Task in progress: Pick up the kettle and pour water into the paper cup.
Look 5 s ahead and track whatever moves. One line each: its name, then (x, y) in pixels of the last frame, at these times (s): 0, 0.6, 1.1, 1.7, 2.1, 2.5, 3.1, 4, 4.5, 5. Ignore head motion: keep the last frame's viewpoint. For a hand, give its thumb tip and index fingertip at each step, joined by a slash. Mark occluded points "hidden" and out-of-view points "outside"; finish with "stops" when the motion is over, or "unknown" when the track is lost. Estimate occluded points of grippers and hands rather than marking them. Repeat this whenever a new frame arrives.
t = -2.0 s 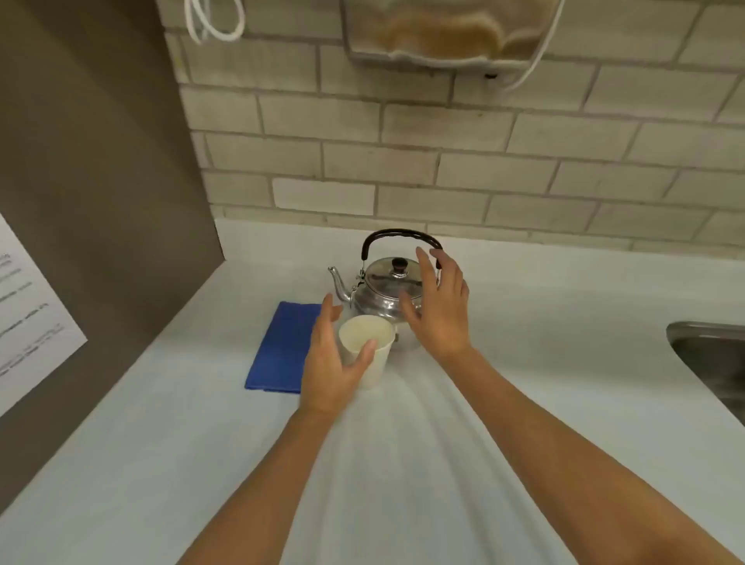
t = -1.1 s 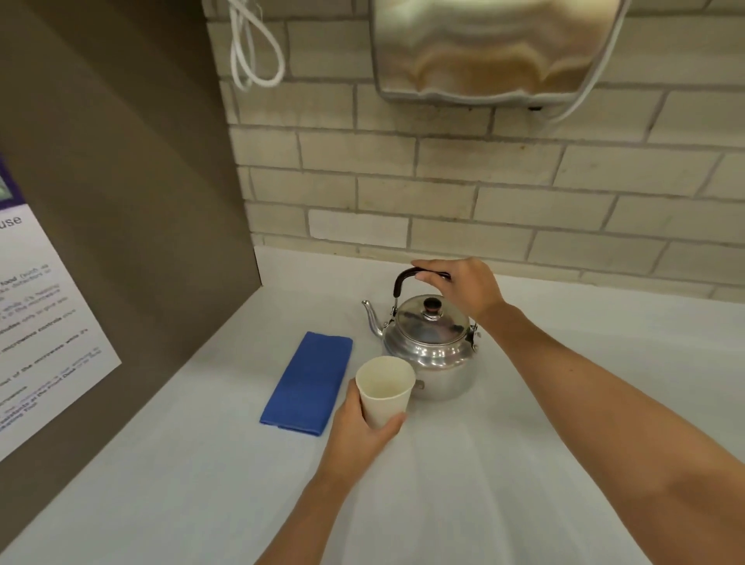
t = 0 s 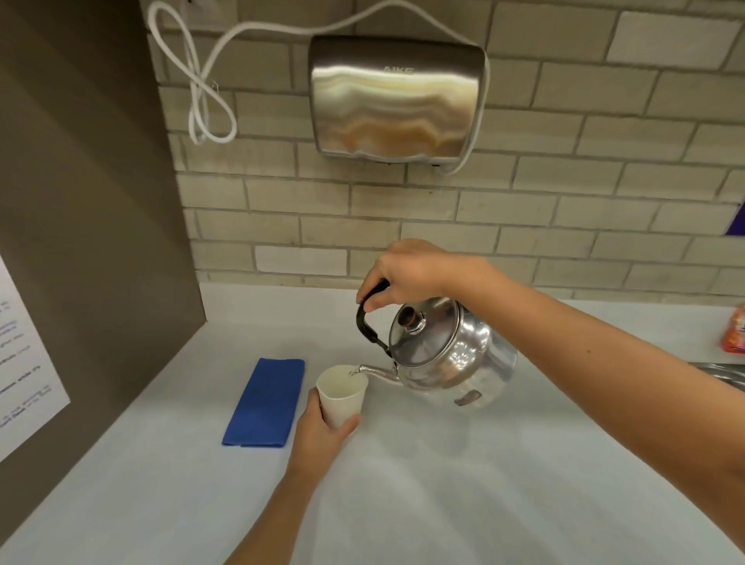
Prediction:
silver kettle with black handle: (448, 352) (444, 354) (448, 351) (450, 351) (450, 353) (448, 352) (448, 349) (444, 350) (423, 342) (366, 342)
right hand: (362, 305)/(355, 299) (354, 314)/(347, 310) (356, 310)/(350, 303) (356, 312)/(348, 305) (355, 311)/(349, 304) (357, 311)/(350, 305) (355, 309)/(349, 303) (355, 306)/(348, 301) (394, 277)/(389, 269) (351, 288)/(347, 285)

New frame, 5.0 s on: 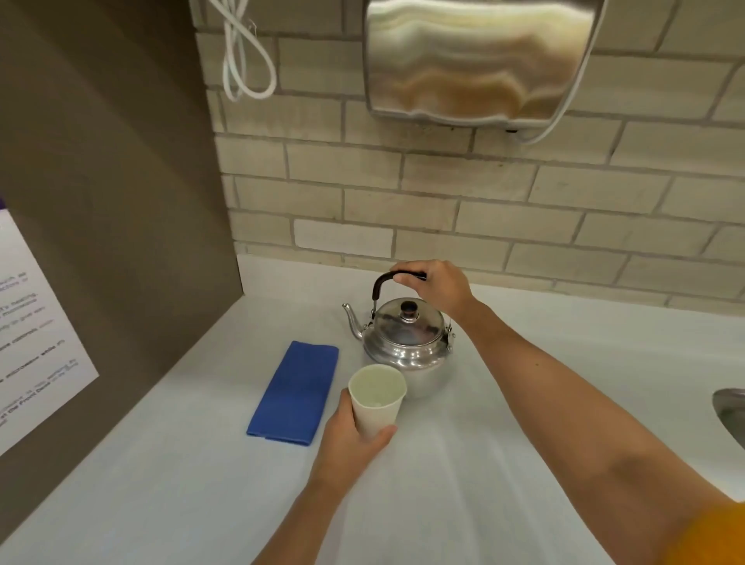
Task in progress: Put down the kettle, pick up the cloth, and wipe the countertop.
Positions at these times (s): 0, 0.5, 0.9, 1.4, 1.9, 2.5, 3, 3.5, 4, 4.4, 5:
folded blue cloth: (296, 391) (296, 391) (296, 391) (299, 389) (254, 427) outside (513, 550) (506, 423) (516, 461) outside outside
left hand: (398, 428)/(368, 385) (397, 429)/(366, 385) (384, 449)/(356, 389) (304, 366)/(301, 348) (268, 405)/(276, 376) outside/(246, 527) (524, 521)/(487, 473) (521, 402)/(495, 374) (534, 433)/(509, 399) (502, 535)/(465, 485) (406, 539)/(358, 495)
right hand: (395, 275)/(391, 271) (396, 279)/(392, 270) (420, 292)/(420, 268) (446, 453)/(443, 434) (444, 442)/(454, 409) (522, 480)/(521, 437) (584, 485)/(576, 445) (627, 469)/(620, 429) (583, 464)/(573, 434) (541, 456)/(530, 426) (464, 467)/(450, 442)

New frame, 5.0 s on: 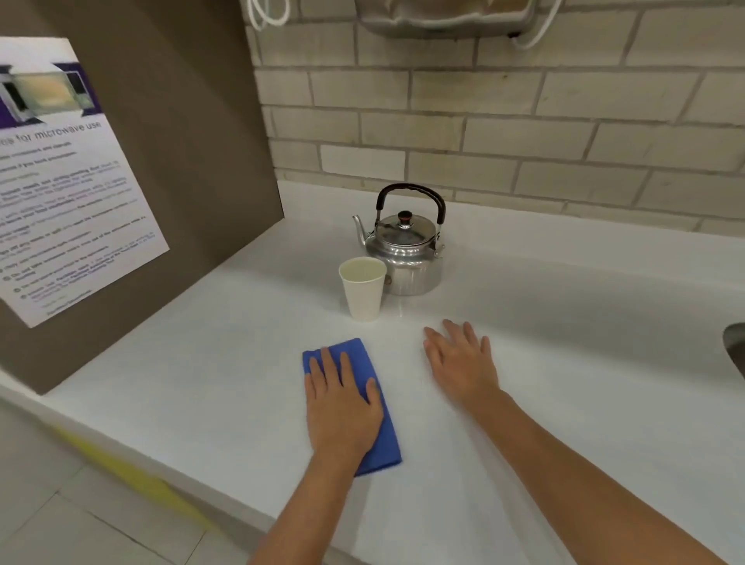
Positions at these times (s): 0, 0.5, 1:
folded blue cloth: (352, 407) (286, 367) (306, 278)
left hand: (367, 375)/(337, 345) (307, 345)/(296, 314) (319, 263)/(313, 247)
right hand: (429, 341)/(426, 327) (427, 322)/(426, 310) (432, 312)/(433, 303)

